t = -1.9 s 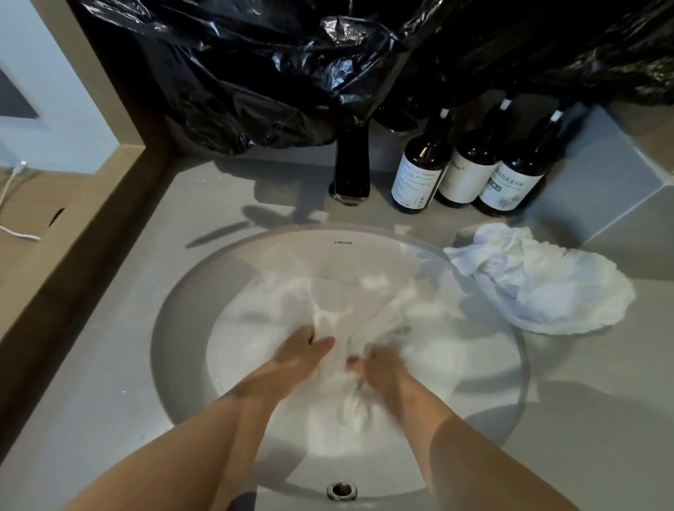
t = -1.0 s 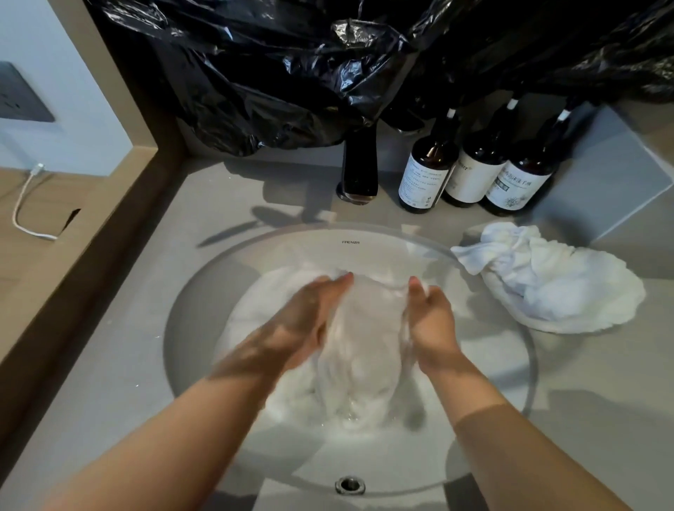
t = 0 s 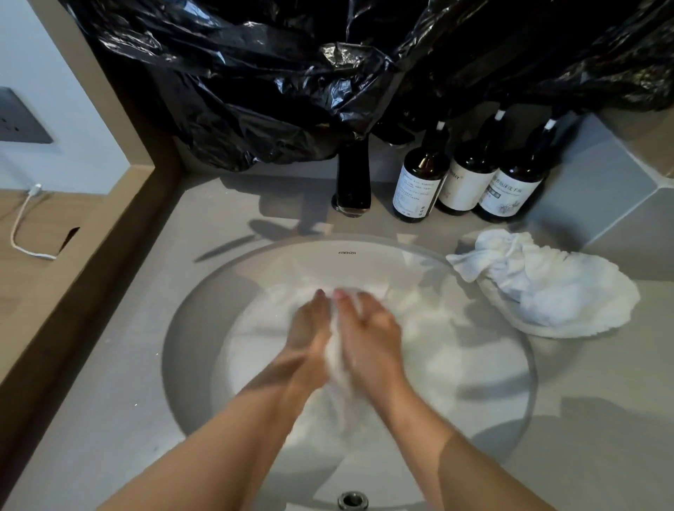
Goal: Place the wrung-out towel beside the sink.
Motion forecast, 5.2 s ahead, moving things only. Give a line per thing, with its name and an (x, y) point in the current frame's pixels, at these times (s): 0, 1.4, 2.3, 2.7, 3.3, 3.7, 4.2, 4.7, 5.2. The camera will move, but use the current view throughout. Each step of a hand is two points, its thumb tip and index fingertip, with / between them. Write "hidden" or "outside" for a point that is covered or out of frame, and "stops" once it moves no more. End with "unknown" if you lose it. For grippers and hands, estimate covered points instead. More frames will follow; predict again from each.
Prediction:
wet white towel: (337, 353) (334, 362) (340, 370) (356, 355) (331, 364) (347, 387) (344, 370) (369, 302) (349, 370)
left hand: (325, 294)/(353, 303) (314, 298)/(335, 312) (331, 333)/(332, 339) (340, 304)/(369, 318) (337, 310)/(350, 317) (333, 343)/(300, 320) (318, 342)/(326, 348) (326, 227)/(330, 192) (321, 345)/(324, 342)
right hand: (338, 290)/(333, 309) (332, 298)/(326, 307) (361, 349)/(364, 344) (366, 285)/(369, 318) (334, 299)/(331, 336) (342, 416)/(360, 363) (374, 361)/(376, 339) (424, 215)/(427, 220) (377, 355)/(385, 330)

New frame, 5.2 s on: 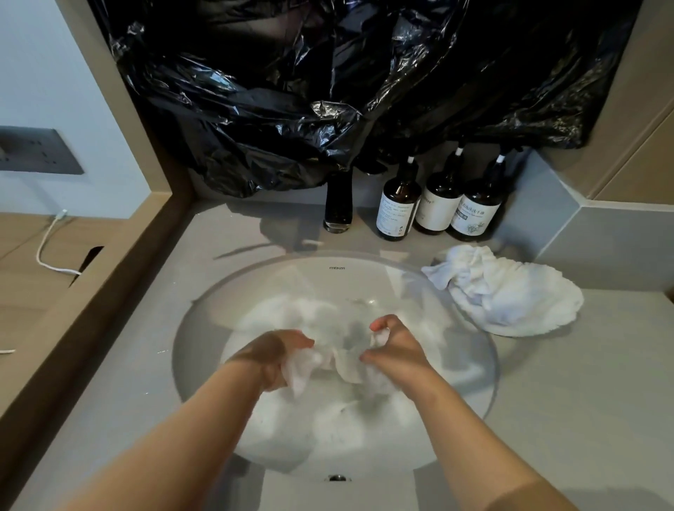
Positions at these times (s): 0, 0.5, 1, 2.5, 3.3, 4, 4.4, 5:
wet white towel: (337, 367) (349, 262) (345, 265) (352, 276) (343, 334) (352, 295) (354, 216) (326, 310)
left hand: (312, 344)/(314, 341) (298, 186)/(286, 180) (299, 198)/(300, 197) (353, 338)/(331, 266) (334, 273)/(337, 288) (330, 296)/(328, 221) (394, 342)/(381, 291) (335, 302)/(338, 249)
right hand: (362, 354)/(369, 332) (402, 180)/(422, 162) (409, 183)/(429, 168) (363, 219)/(345, 237) (385, 286)/(375, 294) (342, 259)/(326, 239) (364, 162)/(355, 125) (358, 334)/(370, 268)

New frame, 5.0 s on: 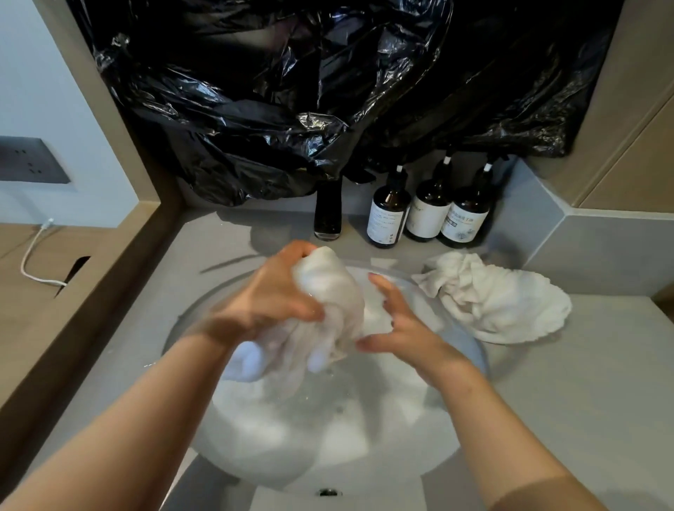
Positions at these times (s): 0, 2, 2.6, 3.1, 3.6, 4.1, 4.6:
wet white towel: (314, 321) (338, 393) (331, 338) (324, 328) (329, 308) (338, 342) (340, 348)
left hand: (322, 314)/(326, 259) (363, 368)/(361, 348) (331, 314)/(327, 307) (350, 317)/(369, 337) (292, 277)/(300, 275) (337, 297)/(330, 280) (331, 301)/(318, 287)
right hand: (347, 344)/(360, 277) (344, 303)/(354, 304) (345, 275)/(363, 276) (301, 275)/(325, 268) (377, 275)/(383, 291) (326, 324)/(318, 334) (346, 326)/(332, 336)

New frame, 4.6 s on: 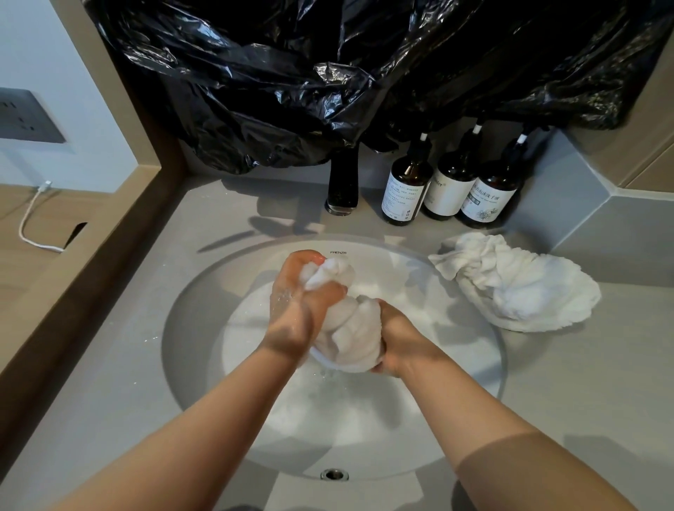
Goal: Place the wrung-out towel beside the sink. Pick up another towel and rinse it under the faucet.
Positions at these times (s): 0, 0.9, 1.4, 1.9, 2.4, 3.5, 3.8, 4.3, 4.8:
wet white towel: (348, 327) (515, 337) (541, 354) (535, 364) stops
left hand: (344, 280)/(330, 265) (530, 310)/(505, 296) (443, 302)/(432, 270) (298, 336)/(301, 302) (301, 339)/(300, 315) (296, 338)/(297, 317) (298, 342)/(299, 326) (303, 341)/(303, 327) (303, 322)/(303, 299)
right hand: (357, 306)/(342, 316) (584, 310)/(584, 310) (473, 292)/(460, 294) (334, 345)/(332, 332) (335, 370)/(335, 351) (348, 363)/(343, 377) (351, 371)/(346, 368) (344, 355)/(346, 353) (335, 325)/(337, 328)

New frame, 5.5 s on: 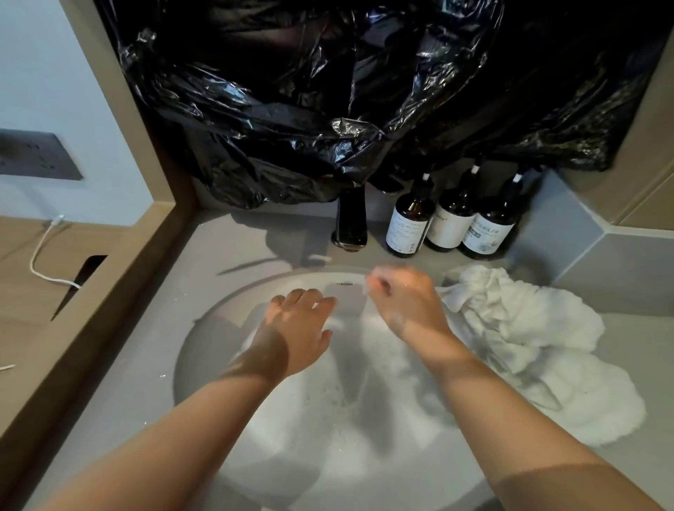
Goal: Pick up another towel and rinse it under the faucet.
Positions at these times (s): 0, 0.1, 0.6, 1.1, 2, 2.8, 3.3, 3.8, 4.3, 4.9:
wet white towel: (558, 388) (558, 388) (558, 388) (558, 388) (453, 357) (346, 332) (340, 334) (338, 341) (345, 335) (344, 351)
left hand: (329, 326)/(333, 298) (333, 312)/(337, 282) (316, 335)/(315, 313) (354, 338)/(358, 312) (361, 317)/(368, 320) (333, 256)/(349, 275) (338, 260)/(363, 283) (328, 279)/(331, 283) (341, 278)/(353, 287) (343, 279)/(337, 285)
right hand: (371, 277)/(372, 294) (376, 247)/(384, 268) (385, 186)/(377, 184) (373, 336)/(378, 342) (419, 393)/(414, 343) (347, 267)/(339, 274) (350, 270)/(355, 284) (332, 269)/(333, 285) (352, 269)/(341, 288) (335, 317)/(335, 307)

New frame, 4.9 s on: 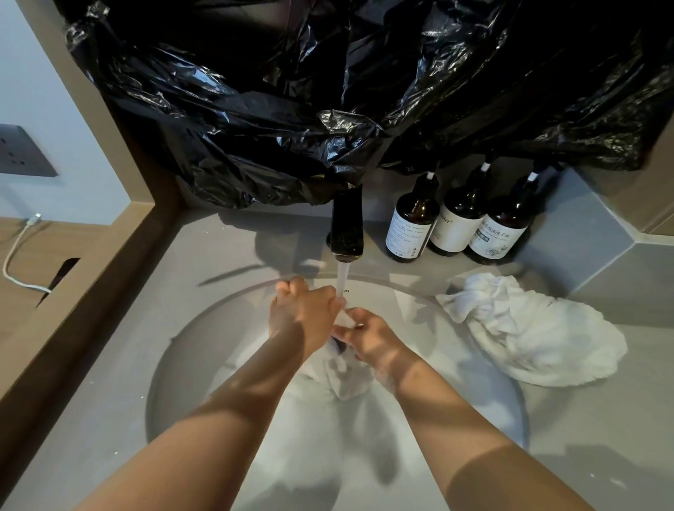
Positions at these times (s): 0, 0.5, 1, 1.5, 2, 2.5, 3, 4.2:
wet white towel: (339, 363) (346, 350) (342, 332) (336, 371) (325, 338) (339, 196) (359, 347) (333, 343)
left hand: (337, 289)/(332, 294) (351, 302)/(341, 313) (340, 282)/(339, 287) (314, 355)/(305, 337) (292, 257)/(311, 260) outside/(323, 20) (332, 239)/(335, 240) (332, 273)/(340, 286)
right hand: (328, 331)/(328, 319) (359, 296)/(361, 307) (365, 270)/(371, 274) (355, 347)/(375, 343) (396, 305)/(394, 305) (531, 44)/(548, 24) (428, 267)/(430, 255) (333, 303)/(336, 284)

